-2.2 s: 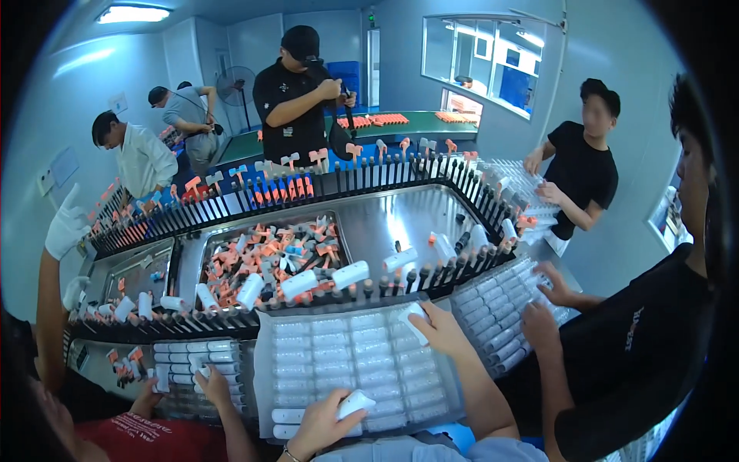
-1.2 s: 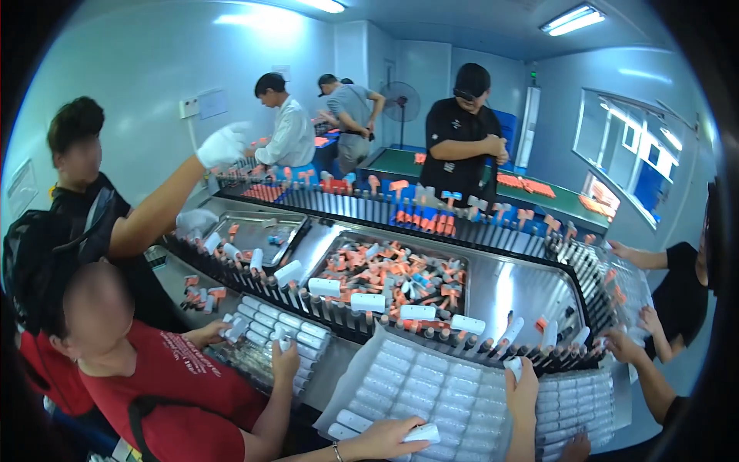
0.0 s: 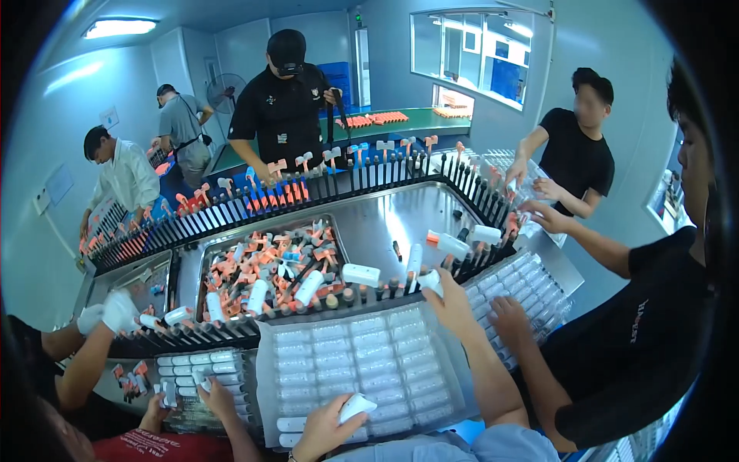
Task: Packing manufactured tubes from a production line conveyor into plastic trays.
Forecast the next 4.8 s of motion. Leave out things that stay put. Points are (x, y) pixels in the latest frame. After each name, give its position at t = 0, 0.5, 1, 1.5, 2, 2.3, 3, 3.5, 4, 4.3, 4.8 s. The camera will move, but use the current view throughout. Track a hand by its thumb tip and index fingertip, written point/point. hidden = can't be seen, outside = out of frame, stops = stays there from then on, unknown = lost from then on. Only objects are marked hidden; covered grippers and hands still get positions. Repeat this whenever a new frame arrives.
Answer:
white plastic tube shell: (357, 408) (356, 409) (355, 409) (357, 407) (356, 413) (358, 438) (386, 442) (372, 448) (351, 440) (353, 432) (357, 428)
white plastic tube shell: (431, 283) (442, 270) (405, 292) (455, 252) (392, 263) hidden hidden hidden hidden hidden hidden
white plastic tube shell: (293, 424) (293, 424) (293, 424) (293, 424) (293, 424) (293, 424) (289, 422) (284, 425) (323, 361) (396, 283) (424, 297)
left hand: (366, 417)/(353, 398) (365, 416)/(353, 397) (363, 416)/(353, 399) (367, 416)/(356, 396) (367, 422)/(356, 400) (369, 448)/(370, 420) (265, 400)/(263, 384) (210, 383)/(213, 373) (361, 454)/(363, 427) (362, 444)/(359, 419) (365, 438)/(362, 416)
right hand: (426, 291)/(434, 271) (437, 274)/(445, 258) (401, 302)/(405, 276) (447, 253)/(459, 246) (391, 269)/(396, 250) (326, 317)/(321, 295) (300, 432)/(306, 416) (296, 428)/(299, 421) (314, 363)/(316, 340) (386, 295)/(395, 277) (416, 298)/(420, 284)

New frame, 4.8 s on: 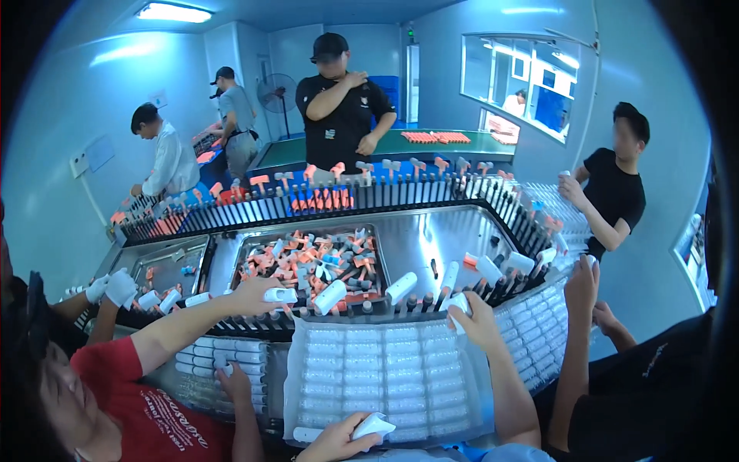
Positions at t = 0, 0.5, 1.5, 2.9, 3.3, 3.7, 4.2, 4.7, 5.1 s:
white plastic tube shell: (373, 427) (247, 401) (367, 409) (308, 388) (316, 381) (401, 315) (424, 268) (385, 270) (331, 278)
white plastic tube shell: (457, 311) (449, 308) (477, 305) hidden hidden hidden hidden hidden hidden
white plastic tube shell: (367, 434) (367, 434) (367, 434) (367, 434) (347, 433) (388, 404) (409, 402) (411, 405) (443, 363)
left hand: (380, 439)/(380, 417) (248, 399)/(246, 388) (376, 419)/(365, 398) (318, 394)/(302, 379) (324, 389)/(307, 373) (410, 326)/(398, 303) (434, 265)/(420, 266) (388, 280)/(375, 273) (341, 289)/(326, 278)
right hand: (450, 310)/(455, 298) (445, 301)/(444, 300) (470, 304)/(477, 295) (411, 343)/(410, 322) (361, 436)/(355, 425) (399, 416)/(397, 388) (419, 412)/(415, 386) (420, 412)/(414, 387) (454, 374)/(454, 347)

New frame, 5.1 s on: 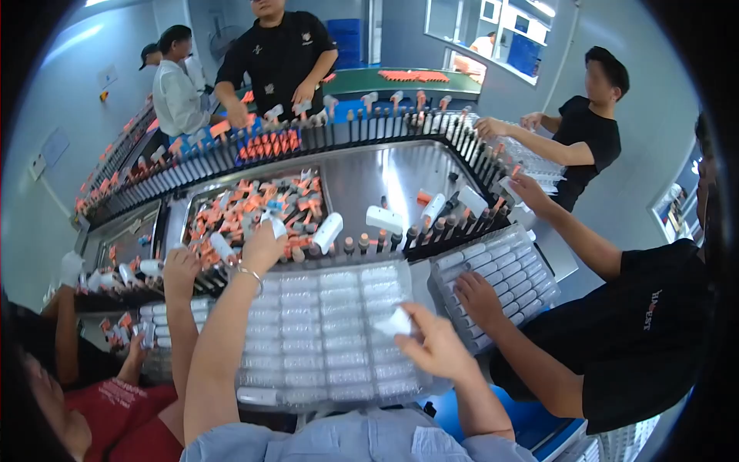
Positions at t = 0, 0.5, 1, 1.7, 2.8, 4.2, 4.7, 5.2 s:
white plastic tube shell: (256, 396) (256, 396) (265, 392) (315, 365) (309, 370) (234, 333) (198, 321) (126, 324)
white plastic tube shell: (394, 322) (442, 292) (414, 277) (486, 212) hidden hidden hidden hidden
clear plastic tray with liner sheet: (324, 333) (324, 333) (324, 333) (324, 333) (324, 333) (329, 327) (337, 327) (349, 300)
left hand: (285, 237)/(270, 226) (255, 368)/(251, 360) (264, 405)/(256, 386) (326, 373)/(312, 350) (325, 379)/(316, 354) (241, 339)/(228, 319) (199, 321)/(187, 303) (184, 326)/(189, 320)
right hand: (400, 340)/(401, 307) (432, 304)/(430, 280) (414, 285)/(418, 261) (482, 209)/(500, 200) (381, 216)/(391, 203) (423, 309)/(421, 303) (433, 305)/(426, 293) (490, 284)/(482, 261)

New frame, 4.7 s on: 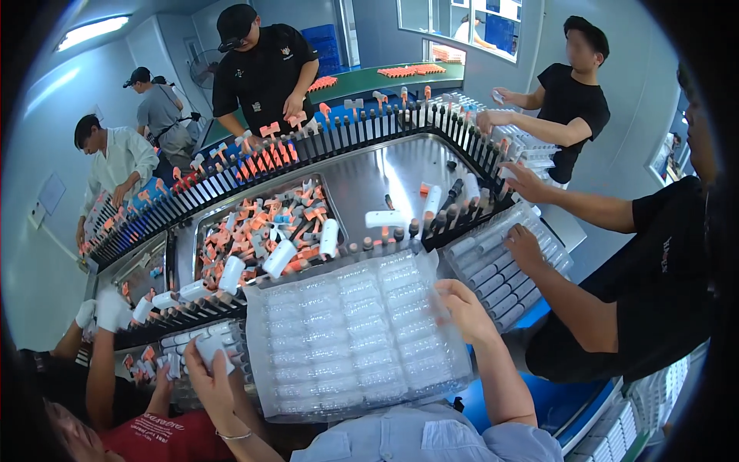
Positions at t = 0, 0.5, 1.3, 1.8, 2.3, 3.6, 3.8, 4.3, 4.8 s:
white plastic tube shell: (214, 353) (143, 369) (197, 259) (248, 252) (249, 267) (268, 320) (266, 317) (260, 314) (262, 309)
clear plastic tray with liner sheet: (352, 335) (356, 306) (602, 400) hidden hidden hidden hidden hidden hidden
left hand: (215, 354)/(200, 338) (201, 361)/(204, 355) (192, 253)/(194, 238) (259, 246)/(254, 226) (252, 263)/(251, 248) (269, 328)/(264, 308) (268, 326)/(264, 305) (260, 318)/(260, 302) (261, 311)/(260, 298)
right hand: (443, 296)/(434, 285) (495, 265)/(483, 244) unknown

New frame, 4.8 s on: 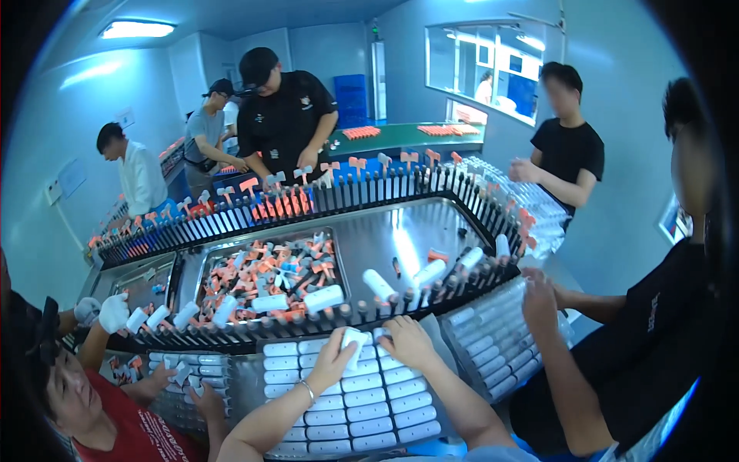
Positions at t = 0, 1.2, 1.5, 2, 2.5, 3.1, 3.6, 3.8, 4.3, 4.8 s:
white plastic tube shell: (353, 344) (357, 344) (358, 344) (366, 342) (368, 344) (368, 335) (388, 283) (377, 285) (327, 282) hidden
white plastic tube shell: (383, 335) (387, 331) (420, 309) (418, 265) hidden hidden hidden hidden hidden hidden
left hand: (354, 345)/(351, 334) (359, 342)/(357, 332) (360, 344)/(355, 333) (370, 344)/(364, 329) (374, 348)/(368, 332) (368, 327)/(373, 327) (386, 290)/(396, 277) (374, 291)/(381, 279) (333, 287)/(321, 281) (258, 302)/(236, 287)
right hand: (382, 339)/(388, 329) (386, 337)/(390, 324) (422, 307)/(425, 301) (417, 252)/(429, 258) (365, 300)/(356, 276) (419, 338)/(415, 329) (452, 386)/(449, 382) (457, 390)/(455, 386) (435, 381)/(432, 368) (401, 387)/(400, 360)

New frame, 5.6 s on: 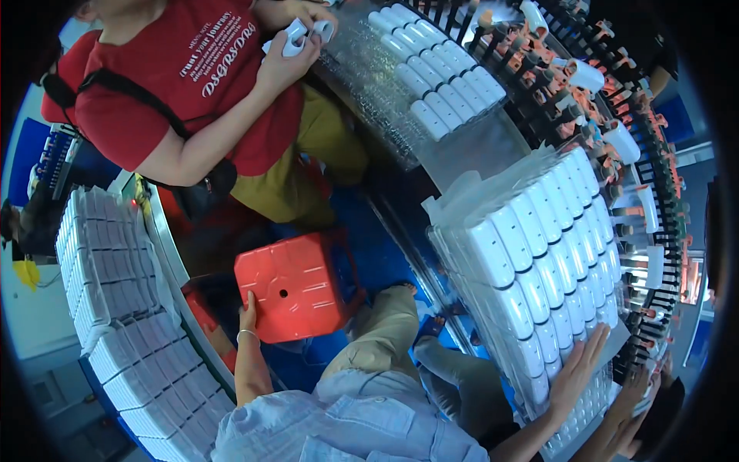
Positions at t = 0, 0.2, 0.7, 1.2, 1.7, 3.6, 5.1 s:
red plastic stool: (289, 289) (298, 287) (362, 268) (351, 266) (337, 257) (366, 254) hidden
left hand: (248, 290)/(244, 295) (264, 289)/(269, 293) (336, 282)/(327, 291) (324, 277)/(319, 295) (292, 304)/(311, 290) (387, 261)/(375, 255) (598, 272)/(612, 262)
right hand: (583, 343)/(602, 324) (584, 346)/(603, 328) (581, 339)/(599, 320) (576, 332)/(598, 315) (565, 324)/(590, 308) (560, 332)/(585, 316) (572, 382)/(567, 383)

